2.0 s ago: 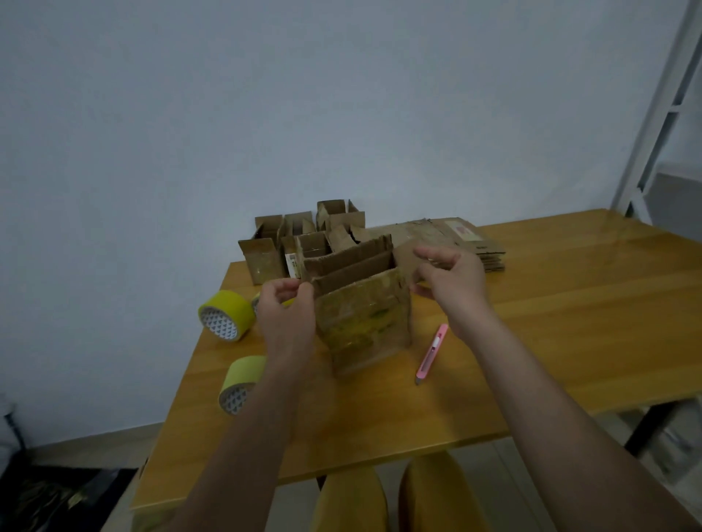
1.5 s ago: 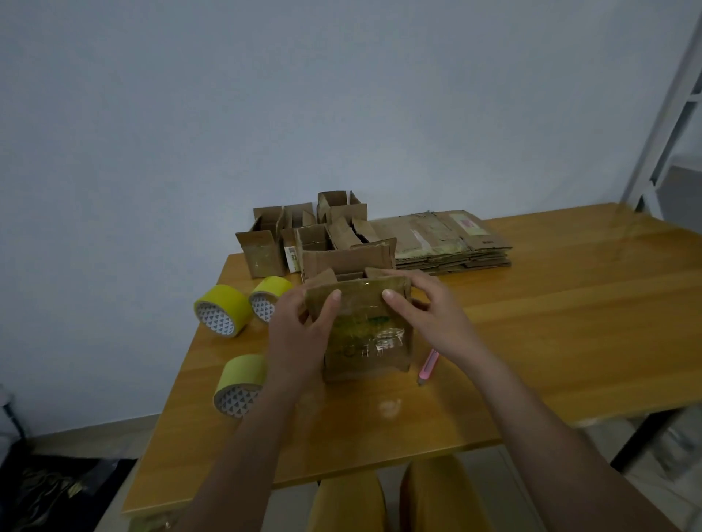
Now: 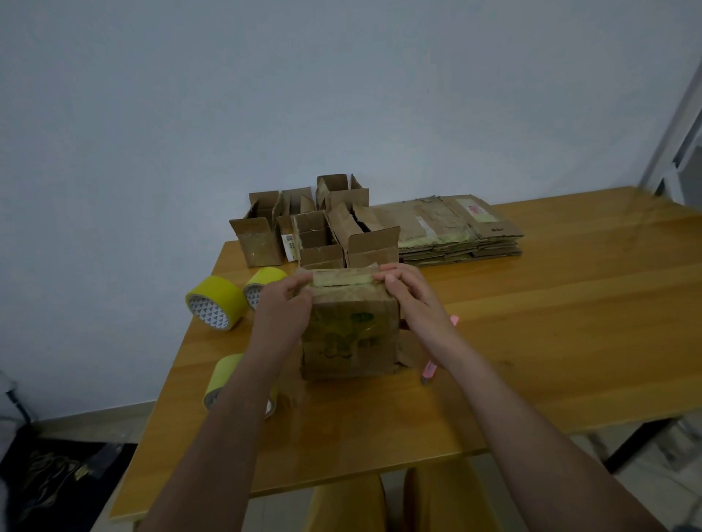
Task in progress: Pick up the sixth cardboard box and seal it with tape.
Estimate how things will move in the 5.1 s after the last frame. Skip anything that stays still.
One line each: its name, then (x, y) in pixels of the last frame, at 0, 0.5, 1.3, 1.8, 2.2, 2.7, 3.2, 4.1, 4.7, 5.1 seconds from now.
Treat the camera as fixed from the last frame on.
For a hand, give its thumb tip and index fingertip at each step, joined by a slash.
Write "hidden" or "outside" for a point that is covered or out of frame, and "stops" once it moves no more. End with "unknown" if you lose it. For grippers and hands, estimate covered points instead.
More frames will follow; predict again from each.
small cardboard box with shipping label: (351, 324) (373, 329) (362, 333) (356, 336) (360, 332) (358, 330) (352, 333) stops
yellow tape roll: (227, 383) (227, 383) (227, 383) (227, 383) (227, 383) (227, 383) (227, 383) (251, 390) (238, 388) (230, 388)
left hand: (303, 282)/(312, 265) (337, 305)/(342, 287) (327, 308)/(326, 291) (314, 313)/(317, 291) (318, 310)/(320, 292) (311, 298)/(322, 285) (252, 312)/(249, 291) (231, 394)/(234, 385) (217, 390)/(224, 384) (209, 386)/(211, 379)
right hand: (385, 276)/(369, 280) (406, 291)/(395, 292) (395, 287)/(382, 293) (408, 284)/(411, 284) (408, 282)/(396, 281) (405, 295)/(397, 282) (377, 316)/(366, 306) (304, 395)/(282, 382) (299, 394)/(278, 380) (295, 398)/(274, 376)

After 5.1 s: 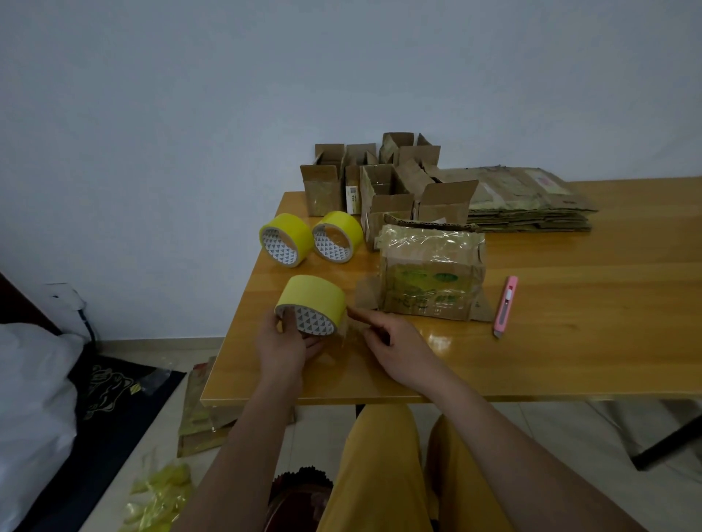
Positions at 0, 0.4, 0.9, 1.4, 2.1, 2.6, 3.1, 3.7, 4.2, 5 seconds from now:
yellow tape roll: (311, 306) (311, 302) (310, 271) (293, 163) (414, 122) (408, 159) (422, 174) (432, 179) (438, 179) (434, 186)
left hand: (288, 305)/(286, 302) (291, 306)/(290, 305) (286, 268)/(291, 268) (272, 179)/(280, 184) (371, 159)/(373, 173) (361, 186)/(370, 202) (371, 203)/(372, 218) (379, 203)/(375, 220) (382, 205)/(381, 221) (383, 205)/(378, 226)
right hand: (365, 327)/(346, 305) (364, 330)/(349, 305) (366, 320)/(354, 306) (384, 232)/(370, 226) (495, 191)/(482, 172) (466, 223)/(471, 212) (478, 227)/(489, 216) (483, 234)/(494, 229) (477, 241)/(489, 243) (474, 247)/(462, 243)

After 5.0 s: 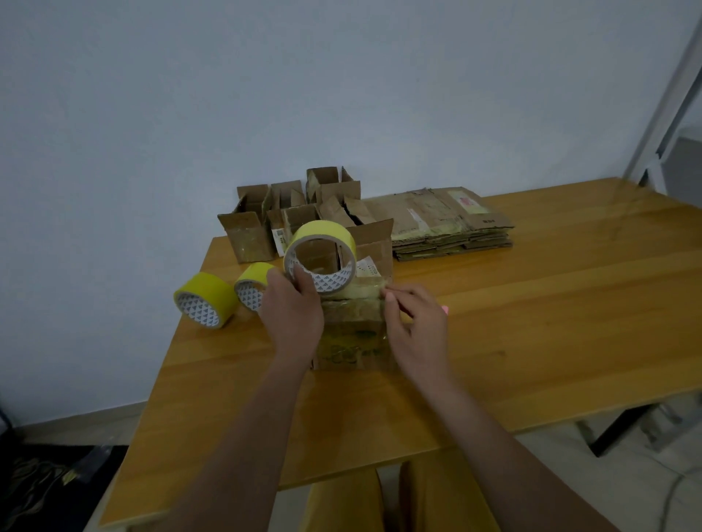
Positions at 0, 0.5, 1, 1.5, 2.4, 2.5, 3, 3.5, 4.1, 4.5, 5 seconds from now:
yellow tape roll: (320, 258) (320, 259) (315, 269) (323, 272) (288, 278) (284, 280) (269, 317) (286, 332) (268, 329) (265, 326) (283, 360)
left hand: (294, 262)/(292, 284) (311, 274)/(301, 276) (308, 295)/(309, 279) (322, 304)/(314, 280) (278, 304)/(284, 290) (270, 302)/(277, 291) (271, 349)/(262, 326) (283, 297)/(284, 301) (295, 288)/(298, 296) (298, 288)/(296, 294) (296, 314)/(298, 318)
right hand: (392, 294)/(381, 290) (390, 296)/(379, 287) (389, 298)/(375, 283) (369, 312)/(370, 288) (347, 308)/(349, 290) (349, 304)/(347, 289) (358, 297)/(349, 290) (330, 308)/(337, 285) (318, 338)/(329, 293) (311, 343)/(302, 284) (327, 351)/(316, 282)

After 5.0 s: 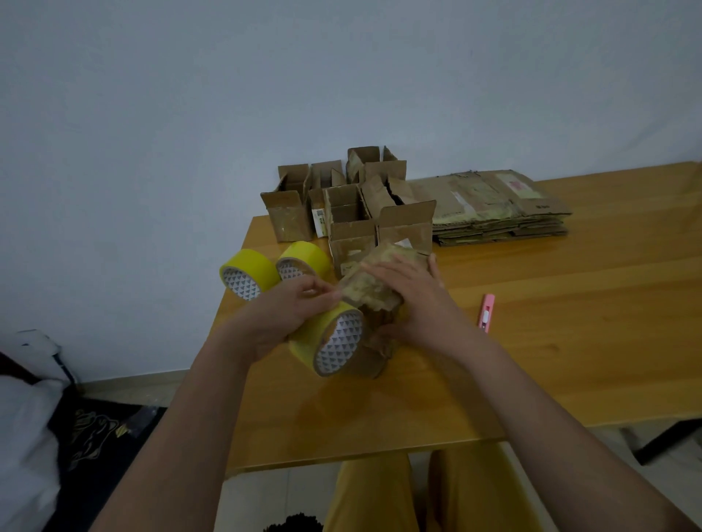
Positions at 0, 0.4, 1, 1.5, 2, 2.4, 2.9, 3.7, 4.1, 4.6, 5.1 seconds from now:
small cardboard box with shipping label: (382, 302) (384, 298) (377, 298) (378, 297) (377, 298) (374, 297) (374, 295) (374, 297) (378, 299) (372, 301) (364, 300)
yellow tape roll: (327, 338) (342, 345) (338, 375) (343, 367) (344, 368) (357, 374) (370, 370) (350, 374) (348, 370) (328, 363) (318, 359)
pink utility knife: (486, 314) (486, 314) (486, 314) (486, 314) (486, 314) (486, 314) (486, 314) (486, 314) (480, 321) (475, 328) (427, 306)
left hand: (341, 293)/(342, 298) (338, 305)/(350, 308) (349, 332)/(355, 338) (357, 316)/(354, 328) (341, 326)/(353, 324) (371, 329)/(360, 333) (359, 330)/(365, 332) (362, 348)/(351, 343) (353, 334)/(356, 337) (344, 326)/(342, 324) (322, 327)/(330, 320)
right hand: (369, 332)/(361, 262) (389, 318)/(372, 278) (385, 315)/(365, 280) (381, 316)/(365, 281) (373, 305)/(364, 282) (370, 302)/(366, 287) (364, 314)/(369, 283) (354, 318)/(367, 276) (435, 272)/(421, 274) (468, 335)/(483, 354) (396, 298)/(389, 299)

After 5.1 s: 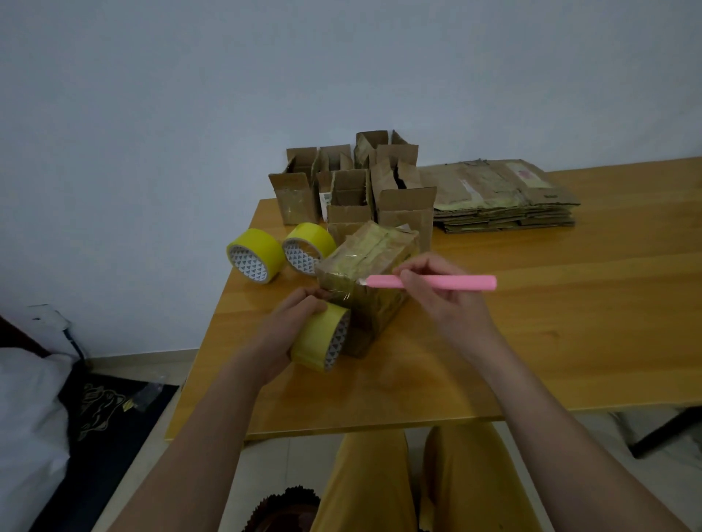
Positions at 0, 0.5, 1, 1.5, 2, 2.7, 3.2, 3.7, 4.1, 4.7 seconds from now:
yellow tape roll: (321, 336) (314, 336) (316, 338) (320, 337) (320, 337) (282, 354) (264, 341) (158, 319) (221, 335) (232, 330)
pink utility knife: (430, 282) (388, 289) (388, 296) (432, 334) hidden hidden (406, 349) stops
left hand: (325, 304)/(334, 299) (323, 300)/(327, 299) (325, 303)/(329, 302) (328, 299)/(332, 300) (329, 301)/(333, 304) (302, 321)/(303, 316) (275, 337)/(256, 287) (186, 321)/(205, 301) (238, 324)/(253, 304) (232, 306)/(238, 290)
right hand: (399, 276)/(393, 277) (366, 292)/(362, 287) (364, 295)/(369, 301) (431, 333)/(417, 321) (331, 292)/(346, 265) (340, 268)/(343, 248) (303, 315)/(306, 337) (335, 328)/(339, 354) (291, 325)/(292, 347) (291, 313)/(279, 325)

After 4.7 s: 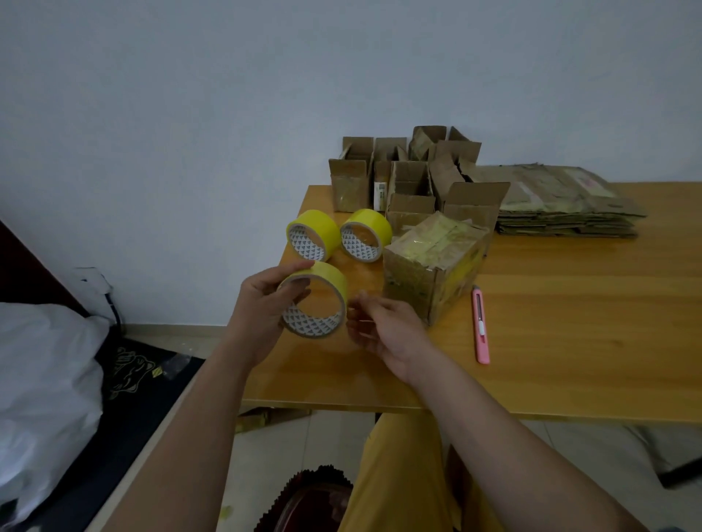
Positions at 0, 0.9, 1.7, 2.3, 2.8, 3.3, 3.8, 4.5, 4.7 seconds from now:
small cardboard box with shipping label: (434, 265) (434, 265) (419, 262) (419, 263) (417, 265) (422, 252) (417, 273) (445, 241) (523, 232)
yellow tape roll: (314, 299) (308, 324) stops
left hand: (305, 278)/(316, 263) (331, 260)/(328, 243) (380, 247)/(358, 232) (378, 228)/(370, 226) (371, 241)/(359, 232) (373, 216)/(350, 207) (383, 278)/(388, 275) (396, 271)/(397, 243) (459, 260)/(447, 203)
right hand: (357, 292)/(345, 303) (440, 244)/(426, 276) (467, 236)/(453, 225) (440, 215)/(438, 226) (445, 229)/(438, 236) (470, 233)/(462, 218) (450, 281)/(450, 253) (482, 256)/(513, 194) (561, 242)/(599, 190)

